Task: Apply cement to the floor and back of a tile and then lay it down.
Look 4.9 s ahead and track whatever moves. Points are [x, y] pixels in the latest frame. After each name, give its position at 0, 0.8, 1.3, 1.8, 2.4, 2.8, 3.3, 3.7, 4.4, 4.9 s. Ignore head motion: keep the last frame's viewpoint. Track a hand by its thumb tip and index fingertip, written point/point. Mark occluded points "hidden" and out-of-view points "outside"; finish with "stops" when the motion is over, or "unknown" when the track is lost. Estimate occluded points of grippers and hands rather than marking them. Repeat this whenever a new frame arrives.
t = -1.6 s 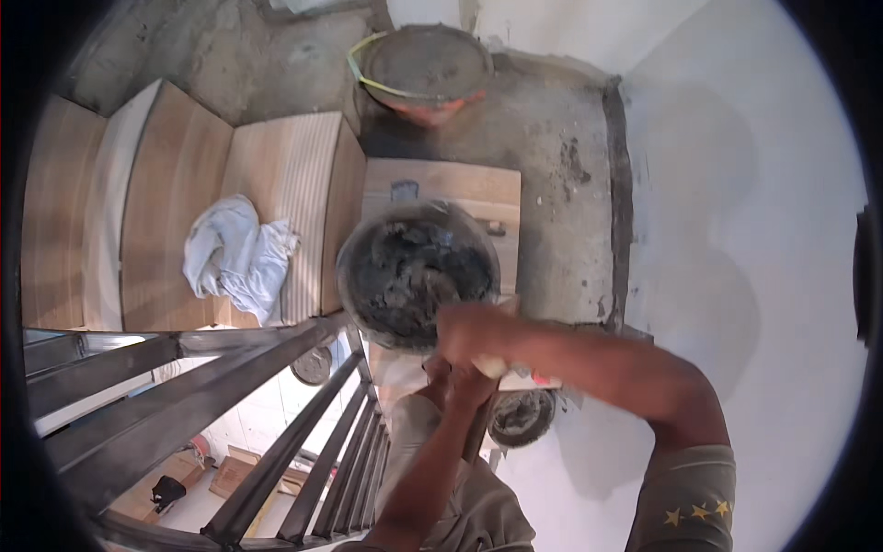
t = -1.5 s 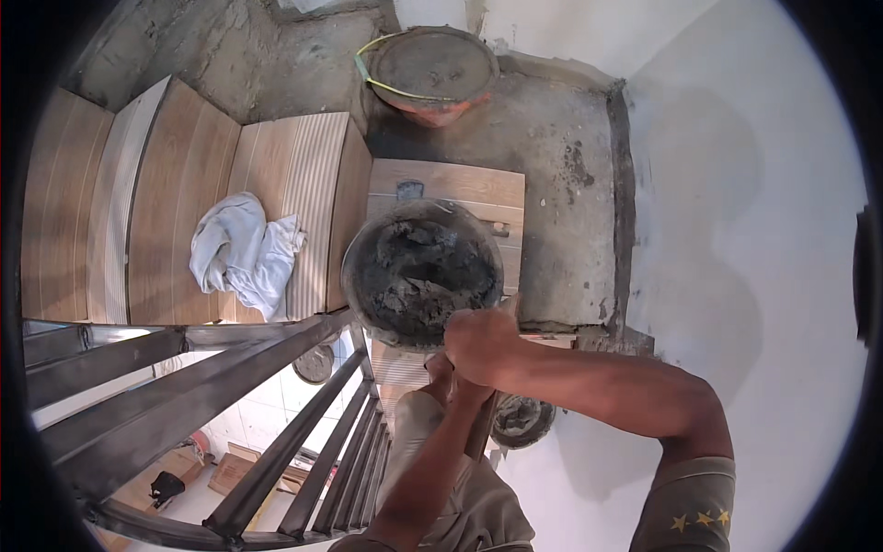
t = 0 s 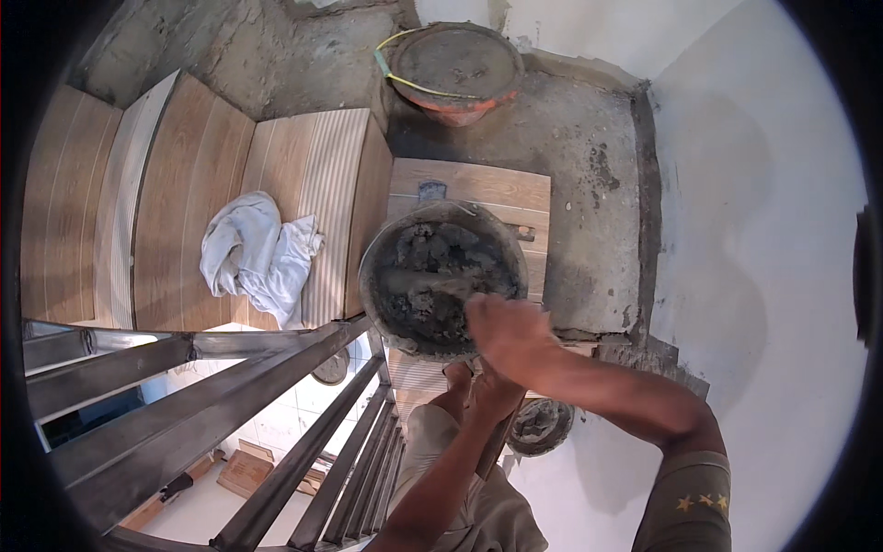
cement trowel with wooden handle: [469, 298] [460, 304] [481, 312] [476, 304] [459, 317] [439, 332] [437, 335] [520, 331] [619, 336] [616, 340]
narrow wood-look tile strip: [504, 414] [507, 408] [506, 411] [503, 416] [512, 406] [504, 406] [505, 403] [503, 428] [510, 407] [523, 409]
left hand: [535, 379]/[501, 347] [524, 377]/[495, 346] [529, 379]/[500, 347] [529, 391]/[492, 354] [538, 391]/[507, 367] [521, 402]/[509, 379] [507, 385]/[490, 367] [533, 389]/[517, 369] [537, 401]/[508, 382] [545, 403]/[522, 381]
right hand: [487, 338]/[491, 324] [482, 335]/[482, 322] [500, 335]/[501, 328] [487, 329]/[485, 313] [455, 345]/[461, 335] [424, 346]/[434, 347] [432, 362]/[433, 357] [512, 369]/[507, 355] [605, 345]/[621, 342] [608, 356]/[615, 361]

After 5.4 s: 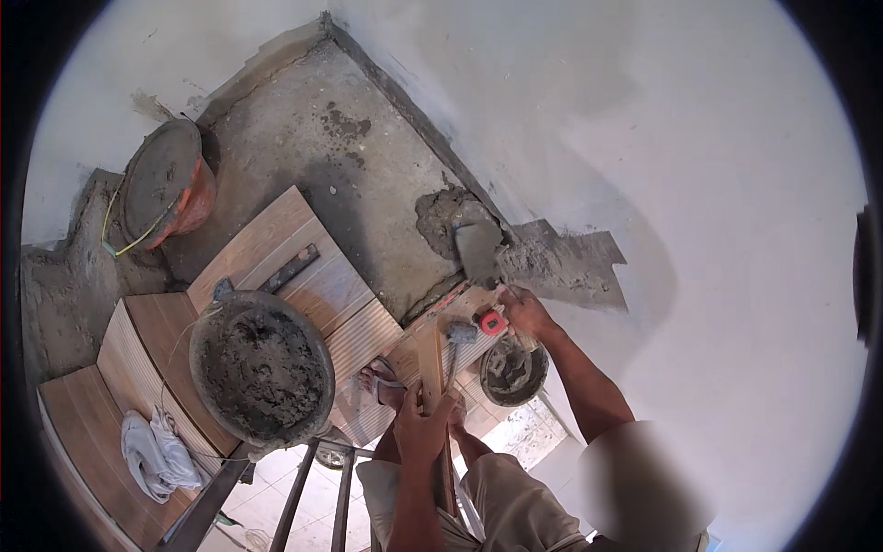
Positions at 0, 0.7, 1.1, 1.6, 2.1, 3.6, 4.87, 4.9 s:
cement trowel with wooden handle: [491, 273] [468, 292] [496, 245] [481, 278] [483, 241] [485, 229] [473, 279] [467, 280]
left hand: [453, 395]/[423, 385] [457, 397]/[424, 384] [465, 396]/[431, 381] [470, 396]/[432, 383] [472, 395]/[430, 382] [474, 395]/[428, 384] [468, 401]/[425, 385] [466, 401]/[423, 385]
right hand: [501, 288]/[503, 306] [482, 302]/[480, 317] [499, 250]/[510, 264] [486, 295]/[484, 306] [483, 245]/[502, 258] [489, 227]/[506, 253] [482, 283]/[484, 305] [480, 284]/[483, 305]

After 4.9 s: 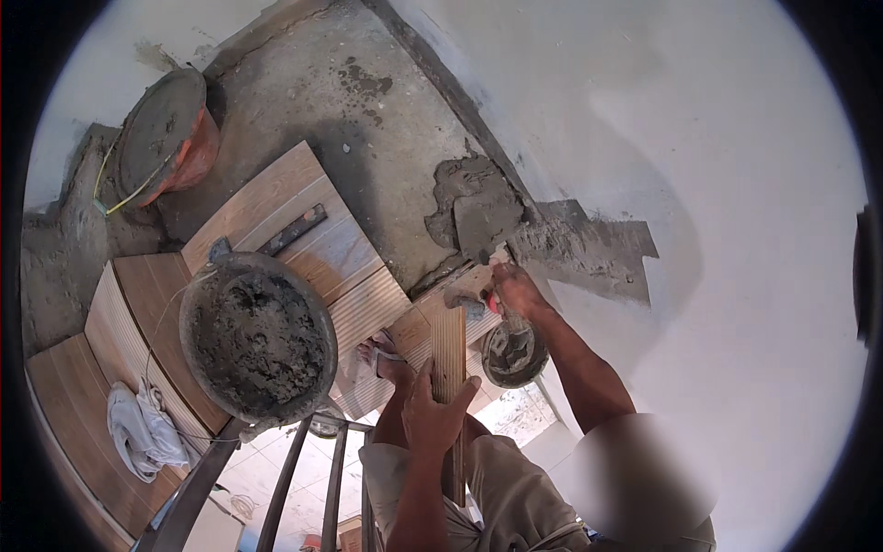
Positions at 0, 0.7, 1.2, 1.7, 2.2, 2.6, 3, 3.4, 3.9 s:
cement trowel with wooden handle: [486, 254] [519, 250] [408, 257] [312, 335] [286, 354] [292, 356] [459, 265] [479, 234] [478, 266]
narrow wood-look tile strip: [450, 397] [459, 401] [458, 401] [431, 398] [429, 405] [458, 386] [473, 392] [459, 393] [462, 399]
left hand: [479, 383]/[433, 362] [484, 387]/[435, 365] [485, 381]/[420, 361] [452, 365]/[358, 368] [451, 383]/[386, 369] [483, 372]/[411, 352] [494, 373]/[452, 361] [478, 369]/[438, 364] [487, 381]/[437, 367]
right hand: [500, 259]/[499, 281] [517, 272]/[525, 272] [460, 309]/[456, 274] [357, 368]/[349, 356] [317, 391]/[319, 374] [319, 393]/[323, 375] [470, 320]/[471, 285] [471, 272]/[484, 258] [489, 277]/[499, 275]

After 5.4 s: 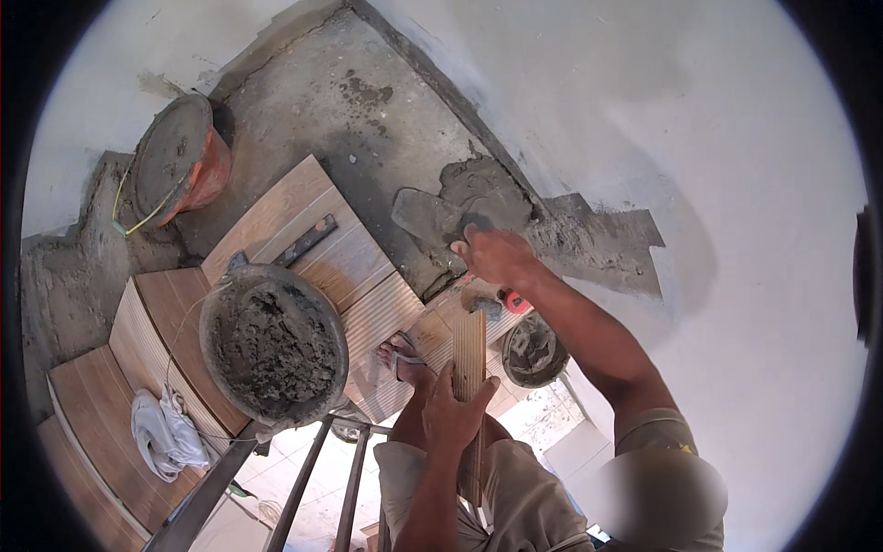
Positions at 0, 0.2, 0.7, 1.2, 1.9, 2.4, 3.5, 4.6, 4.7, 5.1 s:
cement trowel with wooden handle: [447, 232] [497, 222] [493, 227] [279, 303] [315, 340] [309, 384] [325, 366] [451, 265] stops
narrow wood-look tile strip: [469, 397] [473, 397] [474, 395] [456, 394] [429, 401] [429, 411] [449, 420] [439, 398] [435, 397] [412, 379]
left hand: [495, 382]/[448, 364] [497, 380]/[449, 364] [493, 373]/[442, 358] [475, 365]/[410, 356] [433, 367]/[385, 373] [440, 378]/[404, 367] [455, 383]/[432, 370] [453, 382]/[417, 370] [445, 381]/[421, 369] [381, 345]/[414, 343]
right hand: [461, 246]/[479, 242] [492, 233]/[509, 234] [510, 288]/[515, 269] [295, 317]/[296, 312] [344, 362]/[346, 352] [329, 412]/[335, 392] [368, 415]/[354, 390] [447, 306]/[460, 289] [444, 307]/[456, 290] [463, 291]/[469, 288]

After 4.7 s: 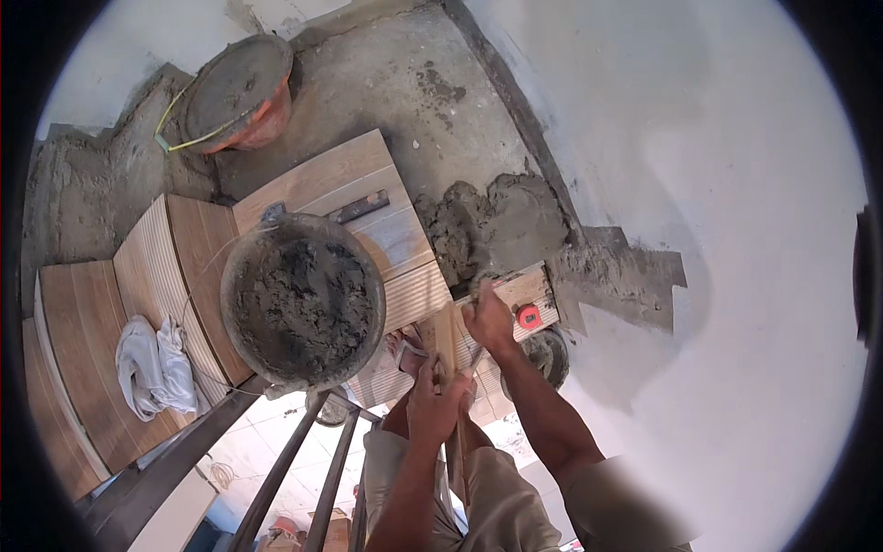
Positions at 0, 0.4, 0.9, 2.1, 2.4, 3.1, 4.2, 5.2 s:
cement trowel with wooden handle: [477, 270] [486, 271] [481, 300] [512, 293] [500, 315] [475, 304] [500, 289] [507, 322]
narrow wood-look tile strip: [447, 389] [433, 367] [440, 362] [451, 365] [456, 358] [441, 360] [450, 358] [442, 375]
left hand: [463, 374]/[438, 360] [413, 327]/[439, 334] [425, 324]/[437, 331] [447, 327]/[446, 331] [452, 326]/[451, 318] [432, 321]/[436, 322] [445, 325]/[448, 326] [428, 334]/[445, 342]
right hand: [467, 308]/[481, 295] [493, 296]/[496, 295] [484, 317]/[491, 317] [519, 315]/[531, 316] [508, 330]/[513, 333] [480, 320]/[488, 323] [512, 309]/[520, 305] [492, 353]/[507, 351]

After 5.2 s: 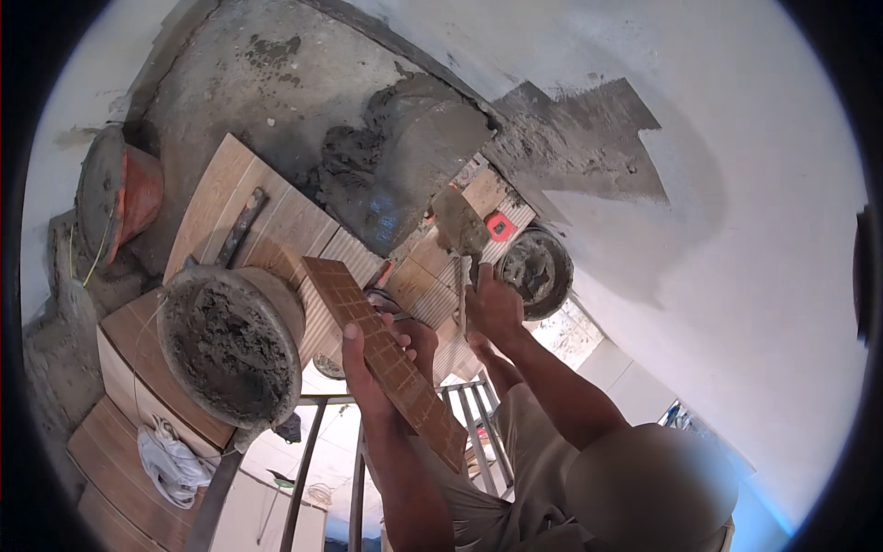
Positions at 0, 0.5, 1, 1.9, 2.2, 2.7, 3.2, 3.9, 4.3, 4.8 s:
cement trowel with wooden handle: [469, 246] [428, 309] [455, 221] [482, 151] [454, 200] [231, 284] [235, 320] [258, 355] [277, 360] [417, 157]
narrow wood-look tile strip: [386, 359] [392, 360] [394, 352] [395, 336] [424, 320] [446, 323] [417, 354] [390, 357] [404, 341] [390, 348]
left hand: [343, 324]/[381, 315] [351, 330]/[384, 316] [353, 324]/[384, 316] [355, 307]/[382, 300] [398, 290]/[394, 280] [428, 278]/[402, 272] [391, 300]/[363, 299] [372, 311]/[342, 298] [388, 319]/[357, 304] [389, 314]/[364, 307]
right hand: [465, 288]/[483, 278] [430, 351]/[442, 332] [471, 278]/[476, 251] [479, 163]/[488, 169] [474, 233]/[473, 232] [243, 285]/[235, 277] [253, 330]/[259, 324] [283, 368]/[282, 354] [299, 391]/[296, 346] [437, 207]/[430, 168]

